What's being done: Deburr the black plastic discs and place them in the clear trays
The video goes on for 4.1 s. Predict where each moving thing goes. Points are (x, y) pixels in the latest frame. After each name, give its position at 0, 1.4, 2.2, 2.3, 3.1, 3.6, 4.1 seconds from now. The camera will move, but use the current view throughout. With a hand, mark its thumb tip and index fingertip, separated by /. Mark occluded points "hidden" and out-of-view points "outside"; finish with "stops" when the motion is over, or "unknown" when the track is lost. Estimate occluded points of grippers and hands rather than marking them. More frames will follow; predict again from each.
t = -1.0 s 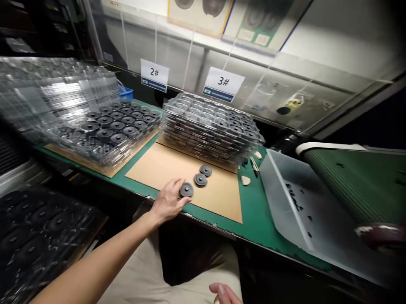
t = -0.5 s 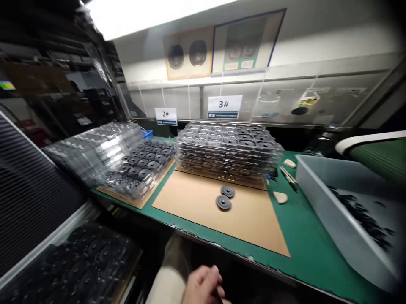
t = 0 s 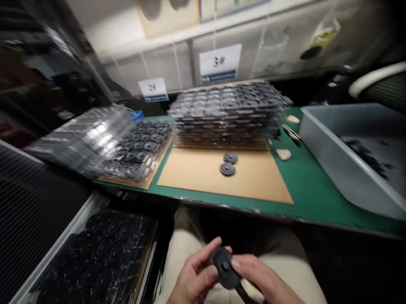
black plastic disc: (225, 267) (208, 258) (207, 255) (208, 255) (211, 257) (212, 273) (211, 269)
beige deburring block: hidden (240, 250) (234, 271) (232, 264) (233, 255) (232, 266) (234, 279)
left hand: (214, 269)/(217, 242) (205, 266)/(202, 238) (208, 265)/(200, 236) (209, 267)/(201, 236) (202, 256)/(203, 235) (205, 253)/(217, 252) (203, 252)/(216, 249)

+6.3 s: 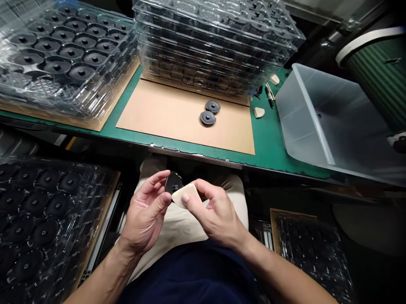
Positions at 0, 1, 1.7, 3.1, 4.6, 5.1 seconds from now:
black plastic disc: (174, 185) (171, 186) (175, 193) (176, 197) outside outside
beige deburring block: (186, 195) (191, 187) (196, 186) (191, 188) hidden hidden
left hand: (170, 193)/(167, 173) (172, 200)/(161, 172) (167, 198)/(167, 175) (167, 200)/(170, 179) outside outside
right hand: (186, 193)/(193, 202) (188, 191)/(194, 199) (194, 195)/(202, 200) (192, 193)/(199, 198) unknown

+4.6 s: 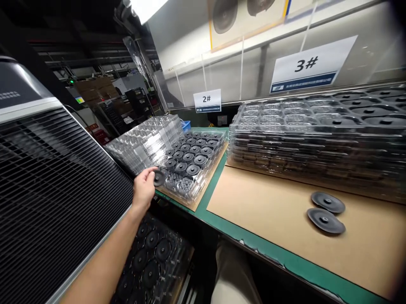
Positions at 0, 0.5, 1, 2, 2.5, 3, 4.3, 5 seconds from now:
black plastic disc: (158, 178) (161, 160) hidden hidden hidden hidden hidden hidden
black plastic disc: (325, 221) (325, 221) (325, 221) hidden hidden outside outside outside
left hand: (155, 172)/(156, 169) (158, 155)/(156, 154) (218, 164)/(215, 163) unknown

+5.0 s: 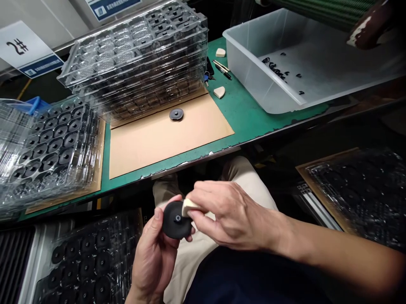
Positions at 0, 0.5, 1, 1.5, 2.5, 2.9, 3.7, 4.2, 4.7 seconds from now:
black plastic disc: (177, 220) (181, 221) (167, 207) (166, 208) (175, 217) (160, 210) (188, 246) (163, 204) (175, 225)
beige deburring block: (191, 207) (187, 204) (189, 206) (184, 201) (174, 207) (180, 197) (177, 237) (174, 211) (176, 210)
left hand: (162, 209)/(177, 203) (164, 210)/(180, 204) (150, 206)/(158, 190) (149, 211)/(152, 193) (162, 210)/(176, 203) (150, 220)/(145, 199) (171, 215)/(187, 220) (169, 221)/(150, 200) (163, 221)/(172, 209)
right hand: (194, 213)/(200, 215) (193, 213)/(197, 213) (189, 207)/(199, 213) (180, 201)/(193, 206) (180, 213)/(180, 209) (179, 206)/(188, 209) (183, 230)/(175, 225) (175, 214)/(188, 217) (178, 213)/(179, 210)

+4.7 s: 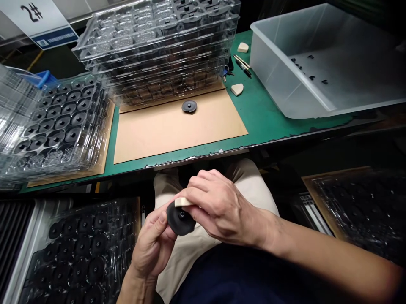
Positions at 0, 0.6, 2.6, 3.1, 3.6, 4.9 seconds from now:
black plastic disc: (181, 217) (184, 197) hidden hidden hidden hidden
black plastic disc: (189, 106) (189, 106) (188, 107) (205, 180) (184, 200) (183, 204)
beige deburring block: (185, 203) (228, 139) hidden hidden (213, 186) (205, 212)
left hand: (168, 212)/(178, 201) (192, 199)/(180, 179) (192, 112)/(195, 104) (197, 177)/(198, 169) (180, 203)/(178, 184) (181, 213)/(177, 185)
right hand: (188, 206)/(187, 203) (227, 142)/(223, 140) unknown

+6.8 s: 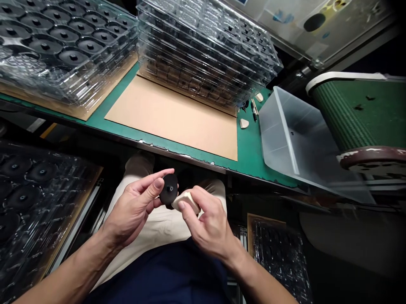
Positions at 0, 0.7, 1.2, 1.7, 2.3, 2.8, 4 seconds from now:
black plastic disc: (169, 189) (169, 190) (169, 185) (171, 192) (168, 218) (170, 180) (171, 198)
beige deburring block: (185, 202) (185, 196) (182, 196) (186, 188) (171, 209) (180, 192) (220, 142)
left hand: (163, 179)/(170, 171) (164, 182)/(171, 174) (161, 182)/(166, 169) (164, 185)/(172, 176) (167, 191)/(176, 208) (169, 200)/(166, 169) (183, 200)/(178, 183)
right hand: (183, 207)/(188, 214) (183, 198)/(184, 203) (181, 195)/(181, 201) (181, 197)/(181, 195) (181, 210)/(168, 203) (178, 193)/(177, 196) (210, 182)/(203, 175)

